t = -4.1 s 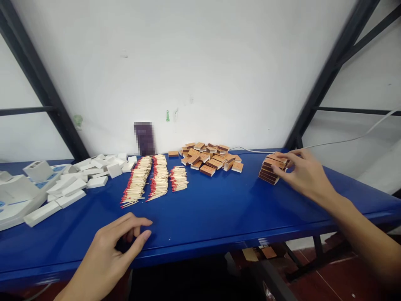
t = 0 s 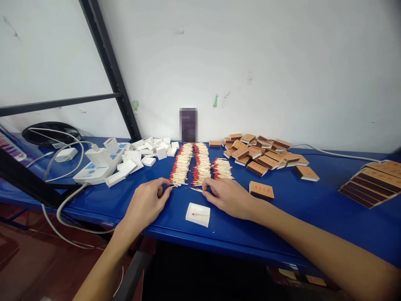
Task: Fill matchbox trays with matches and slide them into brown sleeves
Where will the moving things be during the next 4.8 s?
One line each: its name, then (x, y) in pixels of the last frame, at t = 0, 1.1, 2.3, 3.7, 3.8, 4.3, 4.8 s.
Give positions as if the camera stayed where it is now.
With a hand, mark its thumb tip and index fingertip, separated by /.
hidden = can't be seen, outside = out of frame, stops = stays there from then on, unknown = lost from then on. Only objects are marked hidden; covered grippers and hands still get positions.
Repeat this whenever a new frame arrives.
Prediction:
small bunch of matches: hidden hidden (181, 188) (187, 194) (195, 201) (198, 208) hidden
left hand: (173, 187)/(171, 187) (192, 209)/(193, 209) (175, 190)/(176, 196) (179, 193)/(182, 194) (186, 200)/(188, 202) (191, 207)/(193, 210) (168, 188)/(172, 186)
right hand: (204, 192)/(205, 193) (207, 229)/(207, 209) (202, 192)/(204, 195) (206, 197)/(206, 201) (206, 196)/(205, 198) (205, 204)/(207, 209) (205, 206)/(207, 209)

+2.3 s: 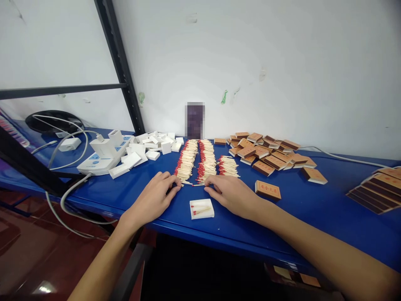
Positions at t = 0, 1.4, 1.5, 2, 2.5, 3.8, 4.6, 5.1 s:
small bunch of matches: (186, 183) (193, 189) (201, 197) (203, 204) hidden hidden hidden hidden
left hand: (180, 185)/(180, 191) (185, 188)/(187, 189) (192, 195)/(193, 197) (196, 202)/(198, 206) (173, 182)/(177, 180) (195, 196)/(195, 199) (185, 184)/(185, 188) (196, 195)/(199, 191)
right hand: (207, 188)/(208, 191) (212, 193)/(212, 197) (213, 192)/(211, 194) (211, 200)/(212, 206) (211, 202)/(212, 205) (214, 185)/(215, 189) (211, 190)/(214, 196) (215, 186)/(213, 188)

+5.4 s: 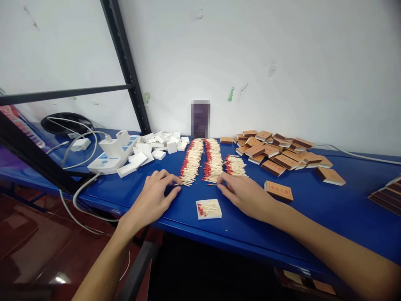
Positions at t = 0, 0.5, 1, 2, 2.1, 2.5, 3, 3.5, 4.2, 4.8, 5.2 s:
red-tipped match: (212, 185) (210, 193) hidden hidden hidden hidden hidden hidden hidden hidden hidden
red-tipped match: hidden hidden hidden (215, 204) (214, 203) (210, 195) hidden hidden hidden hidden hidden
left hand: (179, 186)/(180, 186) (176, 183)/(175, 188) (200, 197)/(199, 200) (204, 202)/(205, 205) (204, 202)/(205, 206) (208, 193)/(207, 198) (191, 197)/(204, 197) (189, 189)/(191, 193) (198, 189)/(201, 188) (196, 198)/(201, 190) (183, 187)/(182, 187)
right hand: (221, 185)/(221, 189) (216, 194)/(220, 199) (213, 220)/(215, 207) (219, 185)/(219, 187) (218, 184)/(218, 189) (213, 194)/(213, 196) (215, 205)/(216, 206) (218, 209)/(209, 201) (211, 215)/(205, 196) (215, 217)/(213, 202) (221, 182)/(219, 186)

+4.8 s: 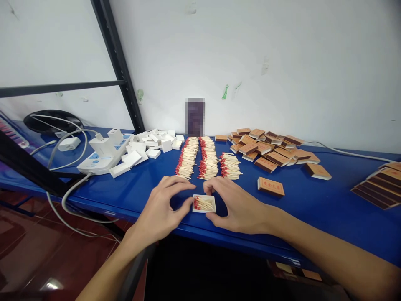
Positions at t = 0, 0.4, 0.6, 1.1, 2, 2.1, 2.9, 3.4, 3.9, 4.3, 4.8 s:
left hand: (191, 196)/(197, 188) (178, 186)/(178, 186) (178, 186)/(177, 191) (191, 188)/(192, 188) (176, 181)/(177, 185) (176, 181)/(177, 185) (188, 187)/(190, 184) (182, 181)/(185, 184) (191, 184)/(192, 187) (182, 183)/(182, 183) (177, 182)/(176, 186)
right hand: (210, 214)/(208, 200) (216, 180)/(214, 183) (212, 181)/(212, 184) (212, 179)/(212, 183) (215, 185)/(216, 191) (214, 186)/(216, 191) (218, 181)/(217, 184) (218, 181)/(221, 184) (213, 194)/(215, 198) (218, 182)/(217, 184) (216, 180)/(216, 183)

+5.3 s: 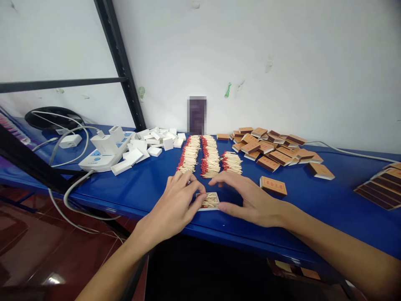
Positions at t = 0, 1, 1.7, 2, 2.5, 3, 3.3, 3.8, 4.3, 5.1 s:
left hand: (205, 193)/(204, 197) (195, 193)/(199, 189) (202, 212)/(211, 202) (203, 212)/(206, 205) (202, 210)/(207, 201) (202, 210)/(210, 211) (203, 211)/(205, 199) (205, 214)/(208, 207) (204, 215)/(210, 203) (205, 217)/(208, 201)
right hand: (217, 205)/(210, 187) (216, 199)/(214, 191) (214, 206)/(210, 195) (214, 207)/(210, 197) (214, 210)/(208, 200) (213, 212)/(208, 205) (211, 202)/(210, 207) (218, 200)/(217, 205) stops

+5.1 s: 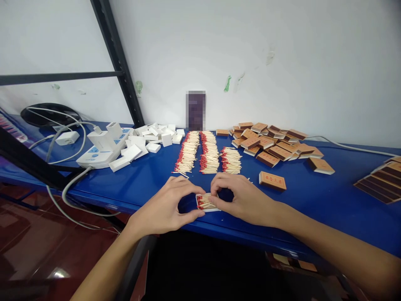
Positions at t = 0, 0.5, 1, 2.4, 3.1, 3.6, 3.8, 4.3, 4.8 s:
white matchbox tray: (208, 202) (209, 201) (214, 193) (211, 197) stops
red-tipped match: hidden hidden hidden hidden hidden (244, 186) (244, 186) (244, 186) (235, 182)
left hand: (204, 212)/(207, 197) (205, 210)/(207, 199) (203, 206)/(206, 189) (199, 183)/(199, 188) (181, 174)/(182, 178) (212, 190)/(213, 194) (190, 178)/(192, 179) (185, 177)/(182, 182) (187, 171)/(188, 173)
right hand: (210, 197)/(217, 201) (210, 204)/(211, 201) (217, 201)/(215, 191) (216, 174)/(215, 177) (234, 171)/(235, 175) (235, 171)/(233, 173) (234, 169)/(232, 174) (246, 178)/(241, 179) (241, 181)/(248, 188)

